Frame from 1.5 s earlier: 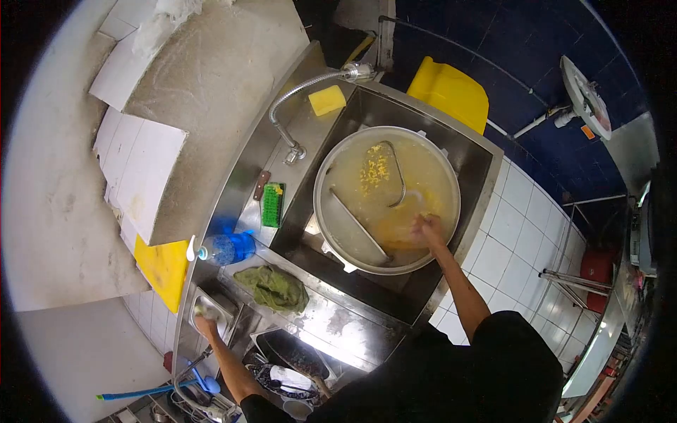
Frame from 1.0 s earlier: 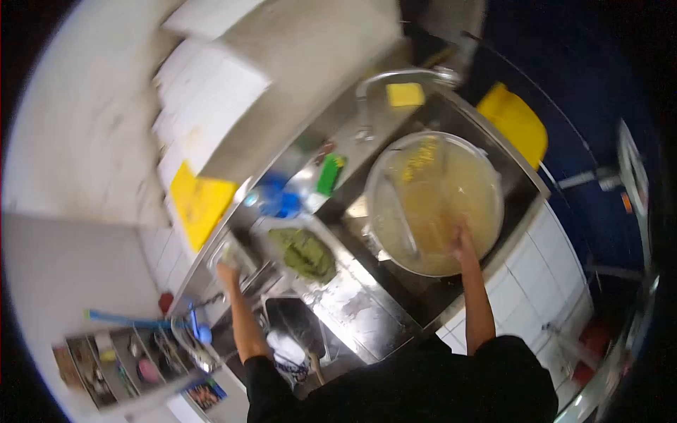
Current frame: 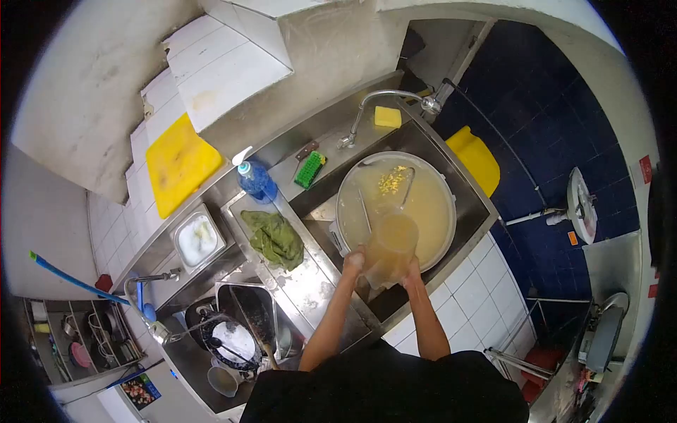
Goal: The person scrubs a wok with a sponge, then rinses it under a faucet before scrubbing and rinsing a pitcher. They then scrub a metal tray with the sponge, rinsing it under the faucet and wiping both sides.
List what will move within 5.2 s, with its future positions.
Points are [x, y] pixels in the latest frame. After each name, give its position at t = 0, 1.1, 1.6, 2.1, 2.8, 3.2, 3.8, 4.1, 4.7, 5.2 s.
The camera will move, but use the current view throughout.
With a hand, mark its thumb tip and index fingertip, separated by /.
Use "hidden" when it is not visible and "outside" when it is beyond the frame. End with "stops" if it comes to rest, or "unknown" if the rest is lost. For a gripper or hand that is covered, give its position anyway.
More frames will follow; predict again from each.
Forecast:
clear plastic pitcher: [389, 249] [266, 311] [301, 317] [245, 328] [197, 352] [188, 353] [195, 339] [205, 345] [213, 332] [204, 339]
soapy yellow sponge: [201, 234] [201, 234] [200, 233] [191, 288] [216, 322] [211, 340] hidden hidden hidden [233, 339]
left hand: [362, 245]/[367, 250] [283, 324]/[276, 328] [213, 233]/[206, 230] [187, 285]/[192, 280] [229, 334]/[228, 324] [216, 328]/[216, 311] [230, 325]/[231, 313] [239, 327]/[235, 316] [257, 317]/[258, 307] [234, 331]/[240, 323]
right hand: [404, 248]/[397, 246] [295, 285]/[287, 283] [324, 293]/[319, 284] [255, 308]/[254, 297] [196, 340]/[194, 331] [184, 340]/[182, 330] [191, 354]/[183, 338] [182, 340]/[186, 330] [191, 321]/[205, 321] [186, 327]/[195, 320]

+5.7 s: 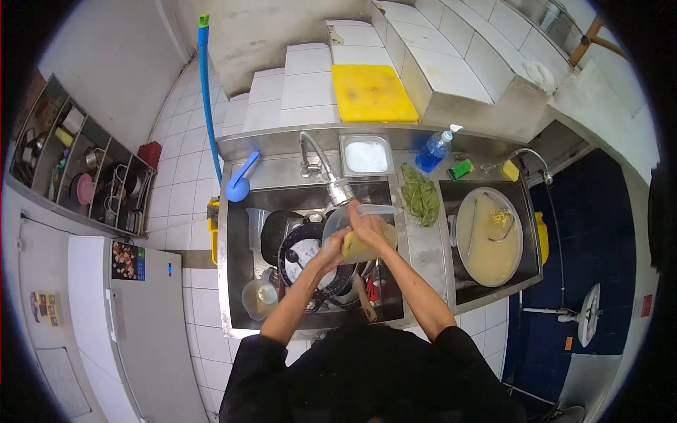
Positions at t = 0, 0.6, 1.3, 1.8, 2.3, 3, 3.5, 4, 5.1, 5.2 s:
clear plastic pitcher: [361, 233] [361, 261] [353, 268] [350, 237] [357, 243] [381, 264] [406, 231] [410, 230] [354, 290] [358, 290]
soapy yellow sponge: [350, 244] [340, 221] [336, 232] [355, 259] [367, 252] [360, 243] [381, 158] [355, 161] hidden hidden
left hand: [349, 230]/[361, 231] [356, 217]/[347, 226] [336, 231]/[338, 236] [356, 276]/[358, 261] [362, 269]/[368, 265] [366, 231]/[360, 237] [388, 149]/[376, 158] [362, 158]/[354, 161] [375, 290]/[375, 277] [378, 285]/[378, 274]
right hand: [349, 208]/[351, 208] [378, 214]/[363, 225] [359, 219]/[348, 223] [369, 252]/[360, 250] [382, 252]/[378, 249] [382, 226]/[375, 233] [405, 234]/[393, 227] [416, 240]/[402, 232] [356, 284]/[347, 264] [357, 286]/[350, 265]

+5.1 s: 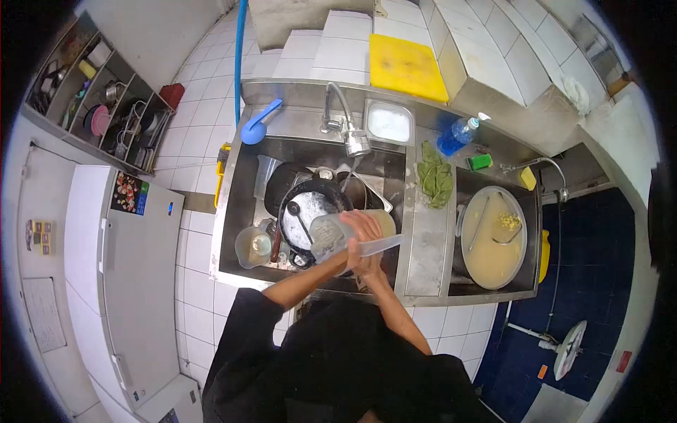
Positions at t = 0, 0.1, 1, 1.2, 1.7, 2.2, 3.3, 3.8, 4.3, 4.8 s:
clear plastic pitcher: [352, 235] [358, 237] [356, 236] [346, 244] [340, 251] [365, 235] [305, 211] [301, 221] stops
soapy yellow sponge: hidden hidden hidden hidden hidden [364, 248] [257, 242] [415, 205] hidden hidden
rectangular metal tray: [478, 223] [478, 223] [478, 223] [478, 223] [478, 223] [478, 223] [478, 223] [478, 223] [482, 223] [498, 227]
left hand: [371, 257]/[374, 244] [376, 252]/[378, 242] [374, 249]/[377, 252] [361, 249]/[361, 241] [357, 262]/[355, 256] [368, 235]/[362, 239] [248, 231]/[248, 230] [413, 181]/[405, 193] [342, 122]/[338, 119] [347, 122]/[351, 118]
right hand: [354, 239]/[349, 218] [355, 243]/[351, 221] [362, 225]/[354, 215] [352, 225]/[342, 221] [335, 237]/[332, 229] [379, 197]/[366, 201] [331, 202]/[338, 195] [471, 244]/[471, 243] [486, 233]/[483, 235] [516, 241]/[503, 244]

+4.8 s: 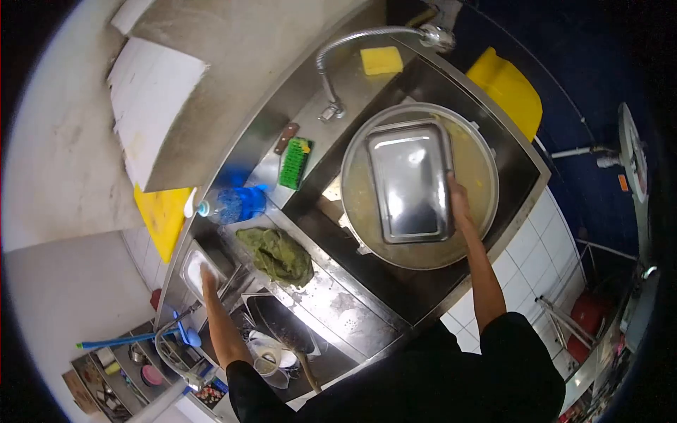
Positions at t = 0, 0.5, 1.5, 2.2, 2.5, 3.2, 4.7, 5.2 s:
soapy yellow sponge: hidden hidden [245, 385] [232, 396] [233, 402] [216, 381] [248, 358] [259, 345]
rectangular metal tray: [409, 182] [462, 166] [275, 376] [268, 375] [256, 387] [261, 358] [262, 375] [264, 369]
left hand: [208, 266]/[205, 260] [216, 263]/[213, 267] [250, 388]/[241, 379] [236, 400]/[227, 392] [250, 408]/[237, 404] [210, 386]/[212, 375] [255, 363]/[250, 359] [261, 353]/[258, 350]
right hand: [450, 175]/[440, 187] [496, 189]/[482, 178] [293, 377]/[291, 371] [298, 382]/[287, 370] [275, 393]/[281, 381] [305, 376]/[290, 351] [274, 375]/[268, 352] [274, 366]/[274, 346]

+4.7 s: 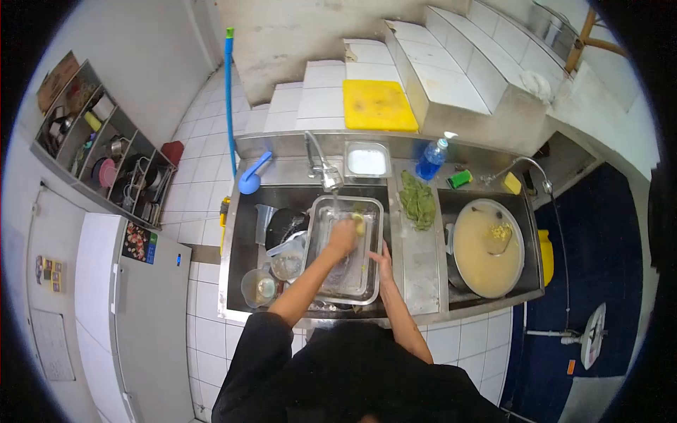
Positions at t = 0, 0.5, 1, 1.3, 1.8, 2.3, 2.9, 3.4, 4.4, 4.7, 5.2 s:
soapy yellow sponge: [359, 225] [347, 234] [353, 252] [354, 222] [333, 237] [329, 232] [340, 215] [356, 215] [367, 224] [365, 263] [365, 263]
rectangular metal tray: [344, 250] [327, 255] [348, 239] stops
left hand: [358, 234]/[357, 228] [338, 242]/[338, 238] [344, 250]/[346, 242] [350, 233]/[350, 224] [326, 236]/[328, 230] [324, 230]/[323, 227] [340, 227]/[339, 220] [346, 217]/[343, 212] [367, 231]/[364, 226] [362, 267]/[364, 261] [359, 263]/[363, 260]
right hand: [370, 253]/[378, 237] [351, 256]/[357, 247] [366, 242]/[371, 236] [364, 235]/[370, 227] [363, 233]/[369, 223] [360, 238]/[367, 228] [364, 236]/[367, 233] [363, 239]/[366, 232] [383, 225]/[371, 229] [364, 232]/[367, 228] [364, 233]/[366, 229]

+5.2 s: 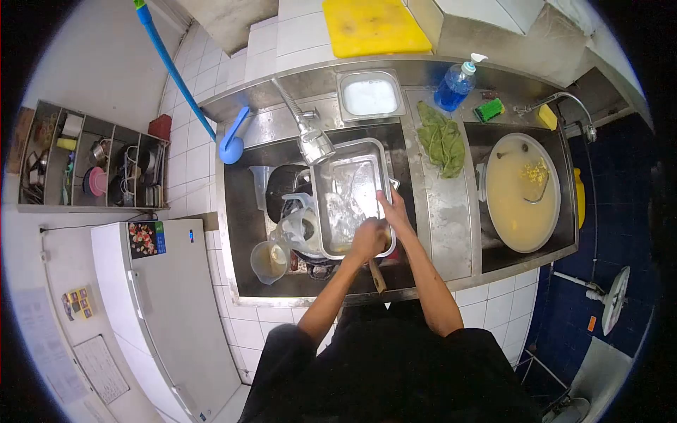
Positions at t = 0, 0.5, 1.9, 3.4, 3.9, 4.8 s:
soapy yellow sponge: [383, 229] [375, 184] [346, 146] [377, 175] [350, 182] [341, 179]
rectangular metal tray: [353, 199] [350, 198] [362, 198] [354, 182] [359, 184] [345, 159]
left hand: [376, 230]/[380, 226] [372, 195]/[373, 192] [340, 160]/[340, 148] [373, 182]/[376, 172] [361, 195]/[360, 185] [331, 164]/[333, 163]
right hand: [378, 193]/[380, 185] [377, 199]/[382, 189] [379, 205]/[397, 178] [380, 189]/[393, 168] [382, 190]/[399, 162] [380, 187]/[386, 158]

